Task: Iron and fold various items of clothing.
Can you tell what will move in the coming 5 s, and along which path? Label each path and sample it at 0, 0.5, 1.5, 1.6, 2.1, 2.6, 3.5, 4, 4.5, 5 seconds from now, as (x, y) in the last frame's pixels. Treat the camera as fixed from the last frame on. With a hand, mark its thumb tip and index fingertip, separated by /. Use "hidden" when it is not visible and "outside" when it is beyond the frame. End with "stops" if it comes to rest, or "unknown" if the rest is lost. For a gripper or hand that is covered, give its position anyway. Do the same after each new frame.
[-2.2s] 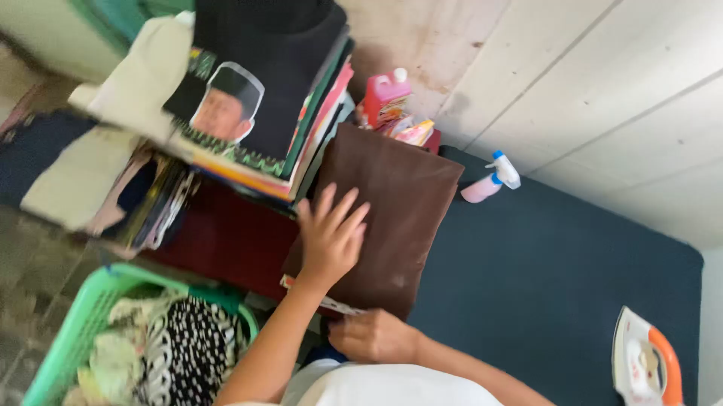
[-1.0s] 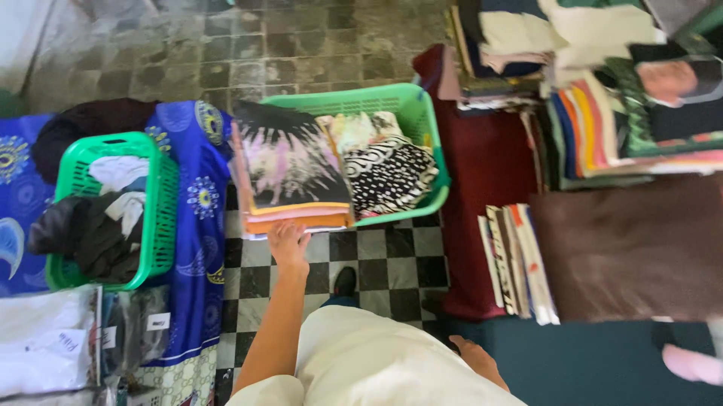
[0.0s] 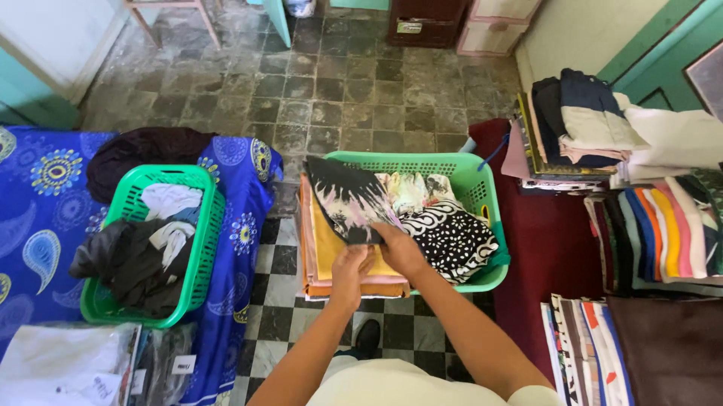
black tie-dye garment: (350, 203) (420, 285) outside outside outside outside outside outside outside outside
left hand: (362, 248)/(362, 246) (398, 267)/(408, 256) outside outside outside outside outside outside outside outside
right hand: (382, 243)/(372, 224) (479, 367)/(444, 337) outside outside outside outside outside outside outside outside

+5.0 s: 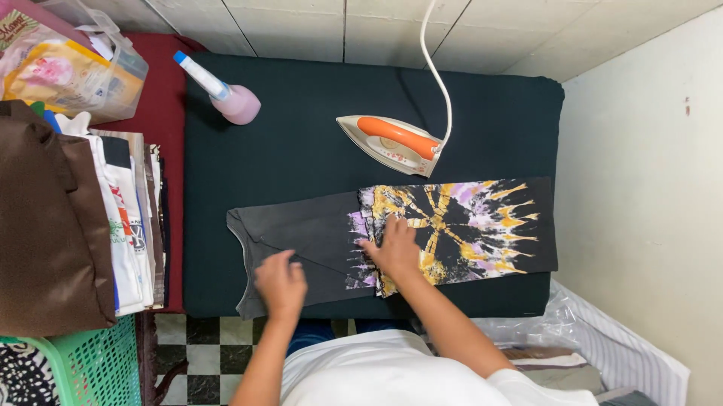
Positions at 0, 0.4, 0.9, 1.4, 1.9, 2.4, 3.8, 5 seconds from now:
black tie-dye garment: (390, 241) (392, 240) (396, 235) (422, 230) (410, 236) (383, 237) (357, 245) (367, 233)
left hand: (295, 266)/(290, 252) (377, 256)/(378, 246) (421, 230)/(426, 224) (489, 239)/(495, 237) (417, 255)/(430, 241) (283, 262)/(295, 252) (254, 235)/(252, 232) (297, 219)/(288, 211)
right hand: (361, 245)/(393, 216) (403, 234)/(404, 212) (423, 248)/(422, 222) (399, 298)/(396, 292) (444, 259)/(447, 248) (442, 231)/(451, 219) (499, 222)/(494, 210) (449, 196)/(451, 178)

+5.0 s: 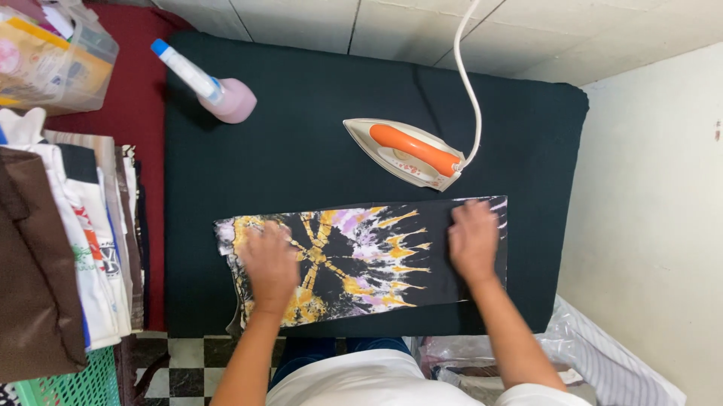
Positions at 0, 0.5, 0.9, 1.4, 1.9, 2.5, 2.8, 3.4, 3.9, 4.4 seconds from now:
white and orange iron: (408, 152) (408, 152) (394, 153) (320, 244) (450, 228) (382, 264) (368, 297) (485, 299) (389, 323) (506, 309)
left hand: (286, 247)/(276, 236) (255, 234)/(239, 211) (250, 232)/(236, 208) (249, 236)/(242, 214) (255, 236)/(247, 215) (259, 253)/(257, 231) (268, 278)/(258, 251) (258, 325)/(237, 306) (256, 328)/(243, 328) (250, 332)/(241, 331)
right hand: (455, 227)/(458, 209) (488, 207)/(498, 191) (412, 158)/(411, 138) (330, 248)/(321, 240) (462, 231)/(456, 223) (390, 277)/(375, 268) (369, 313)/(356, 300) (495, 305)/(494, 296) (395, 340)/(383, 329) (514, 315)/(511, 308)

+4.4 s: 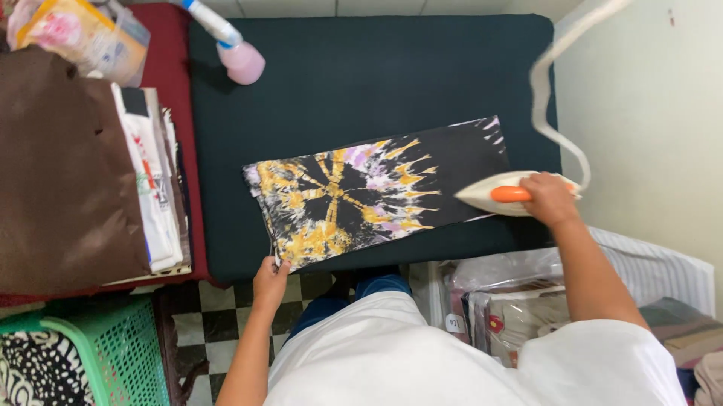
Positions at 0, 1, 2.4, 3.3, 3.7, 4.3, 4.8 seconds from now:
white and orange iron: (514, 194) (360, 232) (332, 184) (497, 150) (423, 201) (490, 187) (320, 246)
left hand: (289, 262)/(281, 266) (267, 272)/(269, 261) (288, 190)/(265, 171) (302, 184)/(280, 163) (313, 197)/(298, 174) (287, 209)/(272, 188) (236, 248)/(219, 231)
right hand: (522, 196)/(518, 190) (363, 245)/(350, 238) (331, 189)/(336, 174) (506, 139)/(518, 135) (426, 209)/(432, 196) (497, 191)/(499, 181) (322, 262)/(306, 255)

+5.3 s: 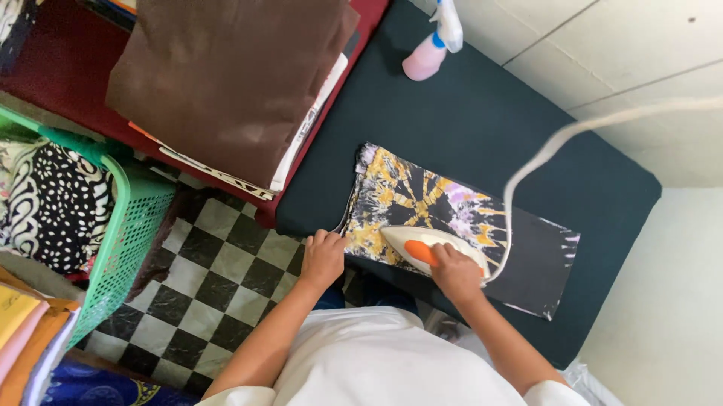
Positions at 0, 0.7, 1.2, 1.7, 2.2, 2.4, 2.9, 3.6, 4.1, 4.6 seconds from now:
black tie-dye garment: (458, 228) (458, 228) (458, 228) (458, 228) (458, 228) (458, 228) (469, 242) (512, 224) (430, 221) (420, 216)
white and orange iron: (433, 251) (450, 221) (406, 184) (542, 257) (622, 258) (642, 237) (635, 245) stops
left hand: (342, 248)/(346, 240) (350, 239)/(352, 236) (379, 200)/(384, 181) (404, 193)/(400, 167) (410, 194)/(404, 169) (429, 209)/(421, 179) (491, 232)/(490, 206) (489, 260)/(489, 234) (366, 195)/(385, 210) (375, 211)/(370, 205)
right hand: (436, 263)/(435, 253) (458, 225)/(464, 215) (420, 181)/(423, 172) (560, 258)/(571, 254) (643, 257)/(658, 257) (655, 239)/(683, 232) (581, 279)/(580, 264) (597, 273)/(612, 251) (393, 226)/(411, 196) (481, 207)/(484, 201)

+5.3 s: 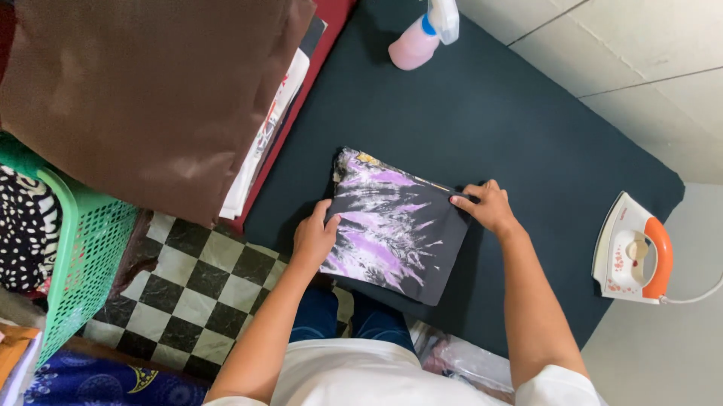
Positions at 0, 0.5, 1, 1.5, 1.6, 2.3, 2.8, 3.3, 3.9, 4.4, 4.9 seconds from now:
white and orange iron: (631, 251) (631, 251) (631, 251) (631, 251) (642, 250) (430, 279) (341, 273) (361, 272) (370, 244) (414, 231) (380, 197)
left hand: (338, 217)/(330, 201) (376, 206)/(370, 174) (375, 213)/(372, 182) (351, 213)/(348, 187) (345, 220)/(339, 198) (301, 257)/(293, 247) (256, 288)/(255, 276) (288, 284)/(293, 278) (306, 281)/(314, 262) (323, 262)/(320, 235) (331, 255)/(329, 223)
right hand: (453, 202)/(462, 200) (436, 221)/(459, 199) (419, 253)/(444, 232) (640, 252)/(697, 242) (657, 256)/(714, 248) (433, 305)/(437, 288) (336, 294)/(336, 288) (361, 293)/(353, 276) (368, 260)/(370, 248) (412, 243)/(410, 228) (386, 204)/(383, 192)

